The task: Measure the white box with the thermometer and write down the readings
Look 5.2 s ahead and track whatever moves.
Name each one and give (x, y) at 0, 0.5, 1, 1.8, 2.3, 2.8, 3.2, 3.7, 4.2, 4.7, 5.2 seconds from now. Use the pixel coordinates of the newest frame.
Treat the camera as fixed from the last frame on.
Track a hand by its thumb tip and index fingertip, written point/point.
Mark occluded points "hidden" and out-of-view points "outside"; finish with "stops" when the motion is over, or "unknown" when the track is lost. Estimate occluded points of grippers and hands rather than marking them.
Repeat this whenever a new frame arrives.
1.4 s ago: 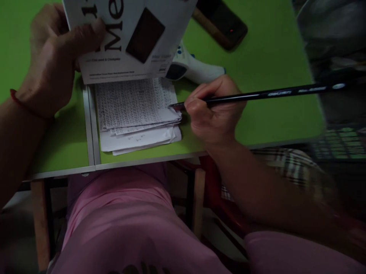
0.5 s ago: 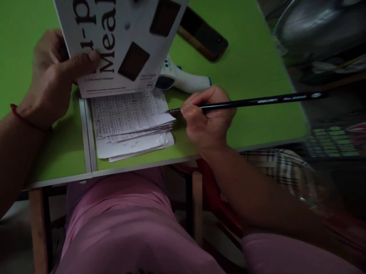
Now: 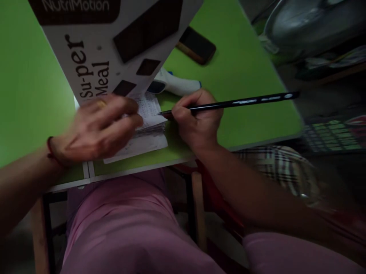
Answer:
white NutriMotion Super Meal box: (112, 40) (112, 40) (112, 40) (112, 40) (112, 40) (121, 20) outside outside (107, 16) (108, 13) (109, 13)
black pen: (224, 105) (222, 105) (221, 105) (218, 105) (212, 111) (168, 119) (142, 107) (136, 112) stops
white and blue infrared thermometer: (173, 84) (173, 84) (173, 84) (173, 84) (173, 84) (173, 84) (173, 84) (170, 84) (225, 22) (124, 107) (120, 107)
right hand: (171, 106)/(176, 112) (168, 109)/(174, 114) (169, 109)/(174, 115) (166, 108)/(173, 114) (178, 101)/(179, 100) (166, 106)/(157, 99) (160, 103)/(152, 106) (158, 98)/(159, 88) (183, 77)/(181, 67) (125, 117)/(120, 111) (125, 118)/(119, 116)

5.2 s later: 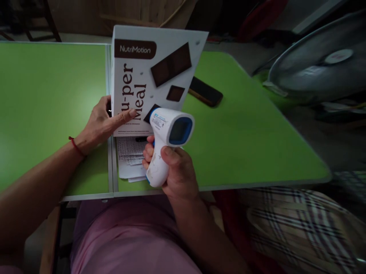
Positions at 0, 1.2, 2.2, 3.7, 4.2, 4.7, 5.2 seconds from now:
white NutriMotion Super Meal box: (153, 76) (140, 62) (144, 72) stops
black pen: (142, 139) (142, 139) (167, 137) (212, 144) (214, 145) (215, 145) (218, 145)
white and blue infrared thermometer: (166, 139) (212, 96) (185, 116) stops
left hand: (138, 113)/(128, 102) (127, 107)/(118, 90) (147, 126)/(142, 125) (155, 169)/(163, 161) stops
right hand: (162, 145)/(149, 140) (191, 122)/(205, 101) (174, 140)/(169, 140) (174, 146)/(178, 152) (174, 147)/(179, 152) (175, 146)/(180, 151) (177, 147)/(180, 151)

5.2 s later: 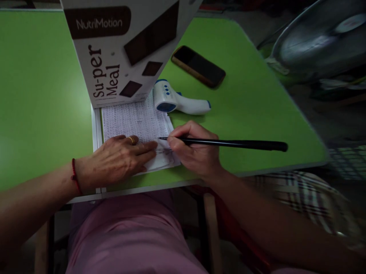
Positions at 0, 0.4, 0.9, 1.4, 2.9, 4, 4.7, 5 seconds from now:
white NutriMotion Super Meal box: (125, 44) (125, 44) (125, 44) (125, 44) (125, 44) hidden (145, 45) (143, 45)
black pen: (220, 143) (219, 144) (224, 142) (222, 142) (188, 118) (120, 131) stops
white and blue infrared thermometer: (178, 102) (178, 102) (178, 102) (178, 102) (178, 102) (210, 61) (170, 133) (167, 131)
right hand: (169, 137)/(173, 143) (168, 137)/(173, 142) (173, 135)/(176, 141) (171, 137)/(175, 142) (177, 119)/(172, 118) (185, 99)/(194, 81) (160, 147)/(150, 131) (163, 143)/(149, 131)

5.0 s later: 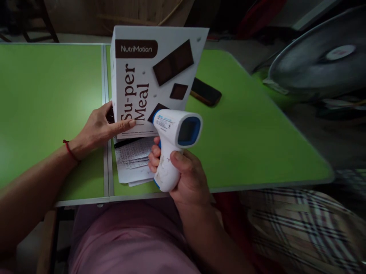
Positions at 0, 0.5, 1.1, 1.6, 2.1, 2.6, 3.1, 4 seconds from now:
white NutriMotion Super Meal box: (154, 77) (155, 76) (154, 76) (137, 61) (139, 65) stops
black pen: (130, 141) (130, 141) (130, 141) (130, 141) (130, 141) (152, 128) (229, 143) (225, 147)
white and blue infrared thermometer: (173, 142) (173, 141) (174, 143) (186, 111) (172, 114) (181, 115) stops
left hand: (139, 124)/(131, 114) (140, 124)/(132, 114) (137, 121)/(130, 109) (124, 113)/(112, 89) (120, 108)/(104, 85) (155, 170)/(161, 164) (160, 189)/(169, 161) (161, 188)/(165, 162)
right hand: (170, 151)/(157, 141) (168, 150)/(156, 142) (170, 152)/(157, 146) (183, 125)/(186, 107) (171, 122)/(165, 119) (168, 135)/(166, 136) (183, 144)/(185, 144) (180, 144)/(182, 150)

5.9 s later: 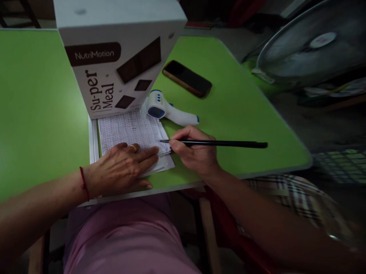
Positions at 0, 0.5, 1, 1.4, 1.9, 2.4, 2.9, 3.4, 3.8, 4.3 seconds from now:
white NutriMotion Super Meal box: (117, 56) (117, 56) (117, 56) (117, 56) (117, 56) (117, 56) (117, 56) (117, 52) (118, 48) (133, 68)
black pen: (213, 143) (215, 143) (217, 143) (214, 143) (217, 142) (218, 142) (147, 135) (140, 136) stops
white and blue infrared thermometer: (169, 111) (169, 111) (169, 111) (169, 111) (169, 111) (169, 111) (169, 111) (162, 110) (228, 68) hidden
left hand: (150, 184)/(155, 159) (149, 184)/(155, 159) (149, 184)/(155, 159) (149, 184)/(155, 159) (149, 184)/(155, 158) (149, 184)/(155, 159) (153, 191)/(148, 172) unknown
right hand: (170, 139)/(174, 144) (171, 140)/(174, 145) (174, 138)/(176, 143) (173, 139)/(176, 144) (174, 138)/(177, 143) (174, 139)/(178, 144) (164, 132)/(157, 134) (164, 123)/(164, 109) (194, 104)/(191, 91) (146, 147)/(139, 140)

